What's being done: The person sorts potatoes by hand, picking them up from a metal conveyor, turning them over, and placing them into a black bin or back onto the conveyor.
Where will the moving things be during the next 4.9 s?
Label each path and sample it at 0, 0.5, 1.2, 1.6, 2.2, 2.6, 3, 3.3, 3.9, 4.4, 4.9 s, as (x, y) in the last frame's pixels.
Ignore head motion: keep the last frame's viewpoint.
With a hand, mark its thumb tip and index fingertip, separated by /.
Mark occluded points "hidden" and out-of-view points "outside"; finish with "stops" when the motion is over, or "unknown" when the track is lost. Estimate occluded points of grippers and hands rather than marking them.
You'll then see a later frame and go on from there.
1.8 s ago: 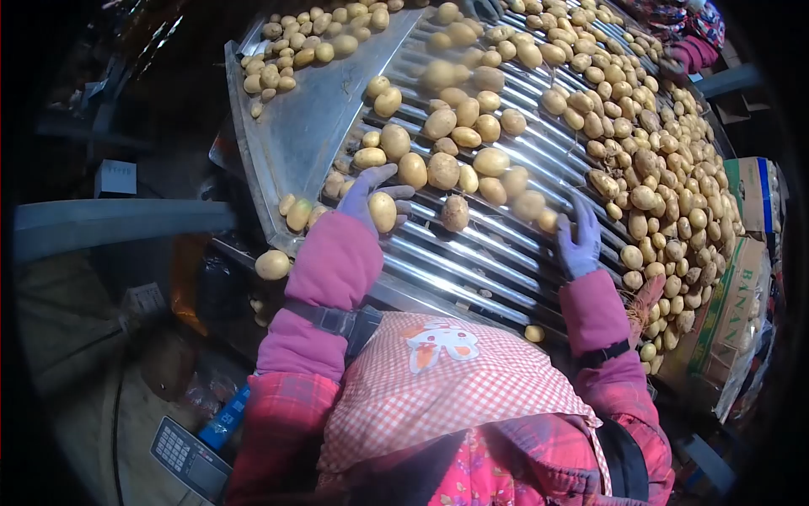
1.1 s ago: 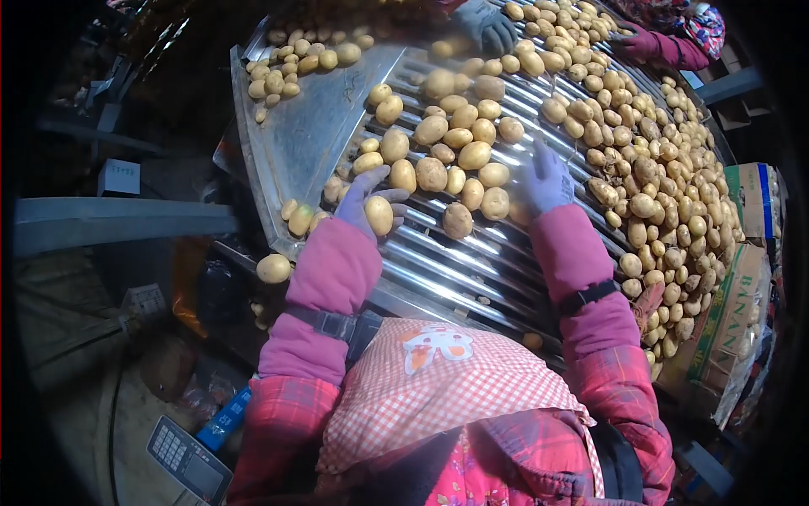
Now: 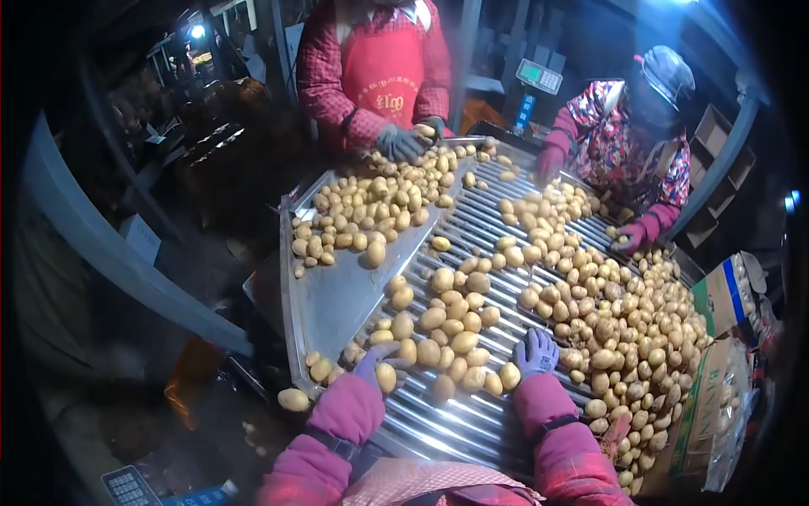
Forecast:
smooth oval yellow potato: (384, 377) (375, 359) (248, 405) hidden hidden hidden hidden hidden hidden hidden hidden
oval golden potato: (406, 352) (406, 352) (406, 352) (406, 352) (379, 342) (356, 333) (295, 357) (230, 413) (249, 440) (265, 455) hidden
round golden potato: (427, 353) (427, 353) (427, 353) (427, 353) (430, 351) (381, 360) (315, 381) (246, 430) (265, 449) (286, 460) (237, 327)
left hand: (384, 347)/(399, 347) (353, 335)/(374, 330) (238, 392)/(249, 381) (298, 366)/(291, 346) (432, 362)/(426, 332) (337, 334)/(376, 326) (287, 372)/(310, 352) (208, 417)/(230, 408) (238, 441)/(246, 434) (253, 451)/(263, 449) (219, 333)/(238, 341)
right hand: (520, 348)/(532, 333) (523, 344)/(533, 332) (524, 341)/(533, 328) (523, 341)/(532, 328) (523, 342)/(532, 329) (524, 341)/(533, 328) (525, 340)/(534, 327) (527, 337)/(537, 324) (532, 334)/(542, 323) (532, 335)/(543, 323) (525, 339)/(533, 327)

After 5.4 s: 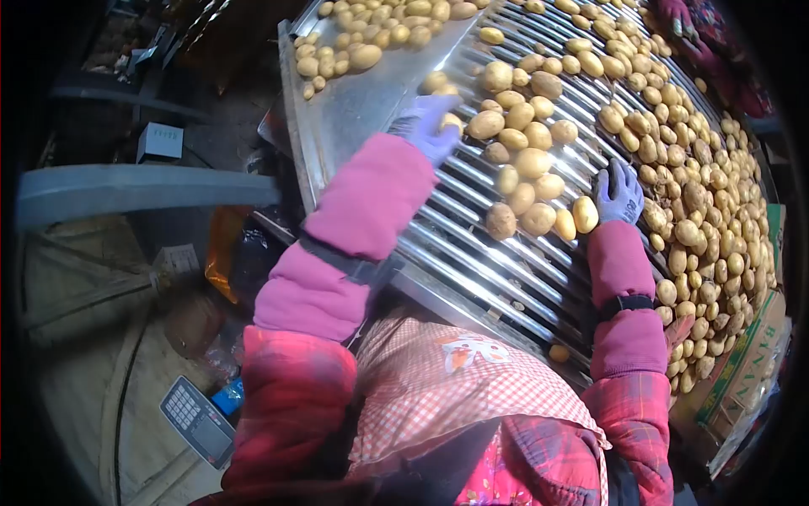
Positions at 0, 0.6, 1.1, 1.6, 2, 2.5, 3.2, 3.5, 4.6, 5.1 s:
oval tan potato: (485, 124) (468, 115) (450, 169) (273, 286) hidden hidden hidden hidden hidden hidden
plump tan potato: (435, 130) (425, 130) (416, 130) (244, 276) hidden hidden hidden hidden hidden hidden
large round yellow potato: (496, 76) (496, 76) (496, 76) (496, 76) (496, 76) (497, 84) (498, 97) (499, 105) (310, 326) (302, 318)
large brownish potato: (546, 85) (546, 85) (546, 85) (546, 85) (546, 85) (546, 85) (542, 80) (512, 63) (286, 316) (278, 302)
left hand: (459, 131)/(454, 100) (473, 126)/(468, 97) (378, 141)/(430, 122) (228, 280)/(246, 257) (284, 190)/(259, 164) (524, 81)/(504, 55) (547, 90)/(545, 62) (484, 53)/(517, 60) (269, 330)/(285, 309) (259, 314)/(277, 297)
right hand: (603, 173)/(614, 158) (602, 174)/(614, 160) (602, 172)/(612, 158) (603, 171)/(614, 157) (602, 173)/(613, 158) (603, 178)/(616, 161) (607, 176)/(618, 163) (604, 174)/(615, 160) (600, 185)/(614, 169) (605, 205)/(619, 187)

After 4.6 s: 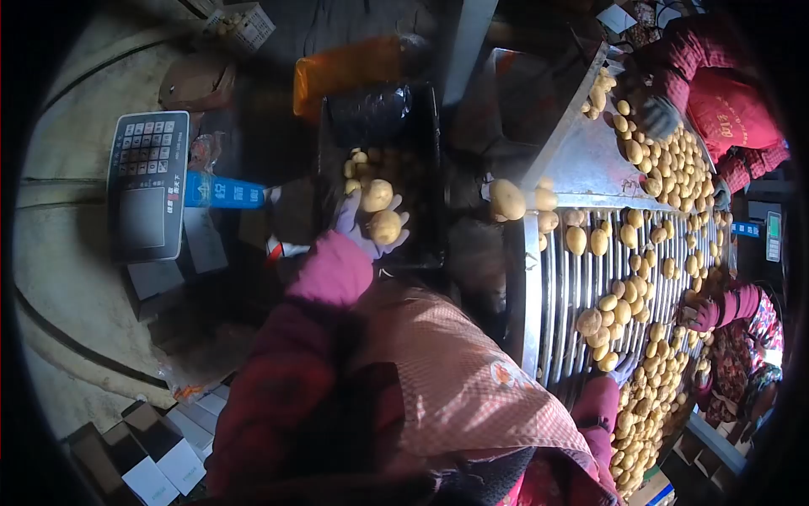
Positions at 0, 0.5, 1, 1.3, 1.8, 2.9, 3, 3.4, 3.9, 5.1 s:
large round yellow potato: (384, 226) (400, 217) hidden hidden hidden hidden hidden hidden hidden hidden
large brownish potato: (375, 195) (400, 182) hidden hidden hidden hidden hidden hidden hidden hidden
rough brown-spotted potato: (589, 321) (589, 321) (589, 321) (589, 321) (589, 321) (603, 277) (597, 268) (593, 266) (585, 272) (583, 284)
round yellow potato: hidden hidden hidden hidden (641, 292) (641, 292) (641, 292) (636, 322) (627, 357) (628, 290)
plump yellow potato: hidden hidden hidden hidden hidden (592, 326) (590, 322) (591, 322) (591, 322) (603, 309)
left hand: (353, 188)/(383, 189) (376, 170)/(406, 178) (346, 93)/(347, 80) (551, 140)/(569, 155) (604, 284)/(605, 269) (617, 255)/(616, 277) (611, 245)/(609, 269) (604, 247)/(604, 263) (603, 256)/(606, 269) (606, 242)/(612, 257)
right hand: (617, 352)/(629, 352) (609, 364)/(624, 364) (607, 366)/(621, 365) (610, 365)/(619, 364) (610, 327)/(621, 315) (603, 337)/(604, 325) (606, 336)/(607, 321) (620, 280)/(630, 268) (634, 347)/(626, 337) (627, 298)/(628, 283)

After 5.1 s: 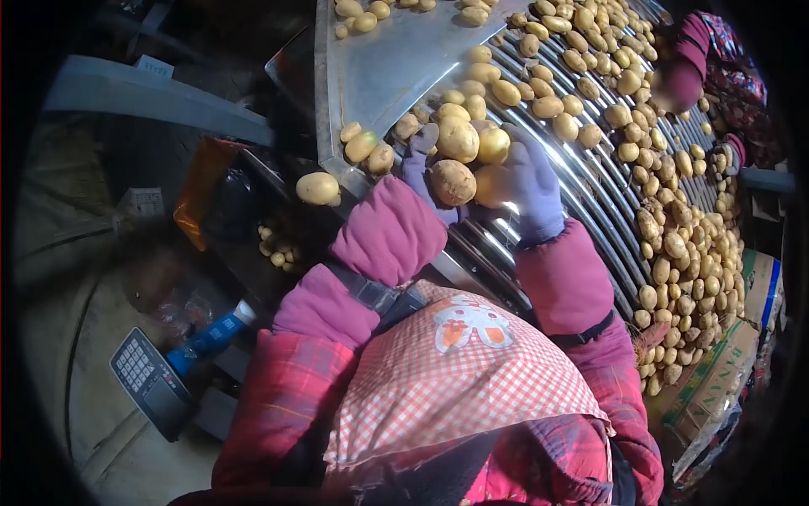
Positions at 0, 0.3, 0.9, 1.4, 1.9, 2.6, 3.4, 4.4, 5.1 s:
rough brown-spotted potato: (451, 182) (388, 210) (262, 291) (240, 89) hidden hidden hidden hidden hidden
round yellow potato: (492, 144) (437, 157) (260, 256) hidden hidden hidden hidden hidden hidden
plump yellow potato: (493, 186) (446, 203) hidden hidden hidden hidden hidden hidden hidden
pale oval potato: (458, 138) (399, 153) (249, 262) hidden hidden hidden hidden hidden hidden
smooth yellow potato: hidden hidden hidden (520, 172) (520, 172) (475, 167) (468, 194) (450, 166) (451, 166)
left hand: (419, 127)/(459, 126) (344, 149)/(392, 130) (255, 271)/(258, 259) (258, 96)/(259, 87) (486, 150)/(497, 168) (475, 138)/(489, 144) (487, 171)/(493, 150) (466, 134)/(475, 131) (465, 135)/(475, 128)
right hand: (509, 150)/(503, 130) (517, 157)/(496, 140) (583, 153)/(584, 144) (547, 166)/(561, 148) (567, 142)/(580, 118) (519, 180)/(525, 149) (537, 96)/(551, 75) (618, 122)/(624, 113) (675, 195)/(676, 191)

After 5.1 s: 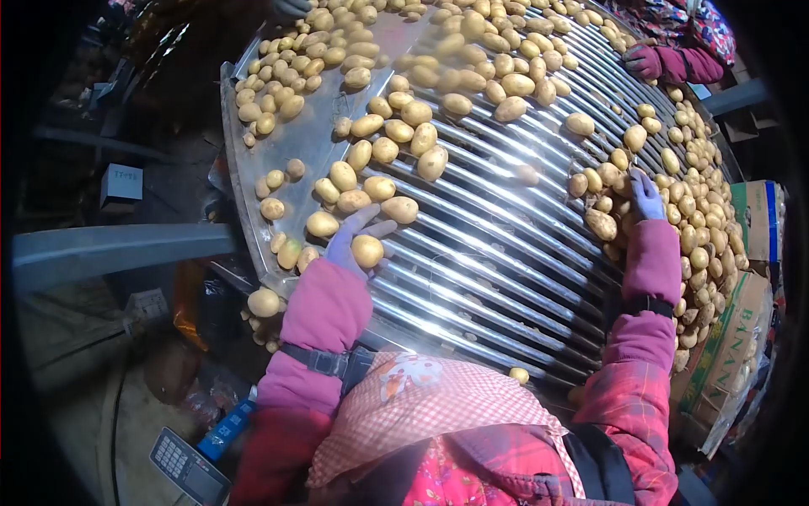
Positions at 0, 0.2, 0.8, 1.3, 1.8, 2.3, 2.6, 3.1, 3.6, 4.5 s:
oblong yellow potato: (432, 163) (432, 163) (432, 163) (432, 163) (389, 231) (391, 259) (391, 256) (392, 261) (396, 261) (388, 251)
pale blemished potato: hidden hidden (425, 179) (425, 179) (425, 179) (425, 179) (412, 164) (370, 229) (377, 228) (358, 226)
long pale yellow potato: hidden hidden hidden (414, 137) (414, 137) (414, 137) (414, 137) (414, 137) (384, 157) (323, 226)
left hand: (362, 224)/(376, 208) (360, 222)/(375, 208) (362, 225)/(377, 211) (345, 216)/(365, 209) (317, 225)/(345, 218) (330, 220)/(375, 221) (347, 226)/(373, 218) (342, 221)/(375, 205) (333, 217)/(377, 200) (317, 228)/(357, 208)
right hand: (631, 176)/(633, 170) (604, 169)/(605, 160) (566, 232)/(580, 213) (465, 231)/(467, 203) (398, 246)/(388, 214) (438, 213)/(434, 181) (424, 173)/(420, 146) (386, 183)/(398, 173) (388, 180)/(393, 148) (418, 142)/(417, 114)

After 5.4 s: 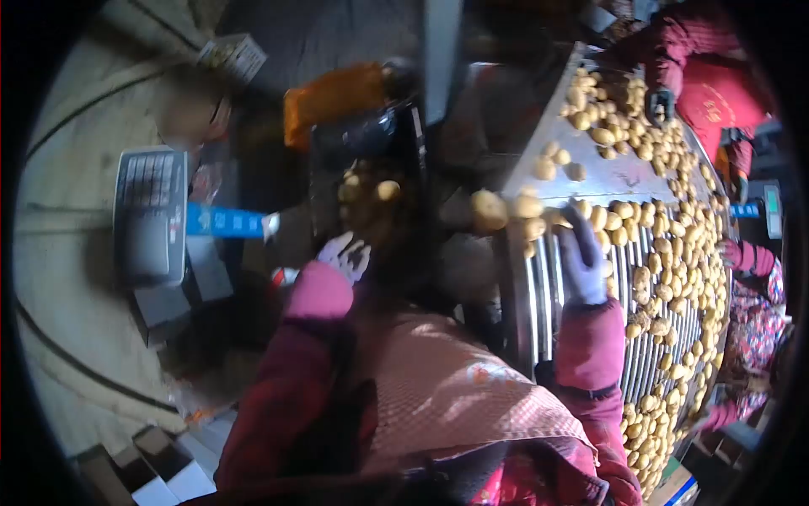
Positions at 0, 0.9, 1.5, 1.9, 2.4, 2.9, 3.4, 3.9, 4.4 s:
green-tinged potato: (528, 207) (528, 207) (528, 207) (528, 207) (544, 191) (560, 175) hidden hidden hidden
left hand: (346, 237)/(350, 234) (384, 171)/(384, 166) (590, 250)/(602, 234) (574, 273)/(581, 254) (526, 213)/(534, 198) (545, 198)/(550, 181) (596, 150)/(613, 135) (593, 323)/(625, 310) (619, 280)/(640, 260)
right hand: (562, 235)/(568, 210) (619, 311)/(633, 307) (617, 310)/(631, 307) (617, 310)/(630, 307) (618, 311)/(632, 308) (618, 311)/(629, 308) (617, 311)/(632, 308) (632, 333)/(636, 326) (658, 317)/(666, 315)

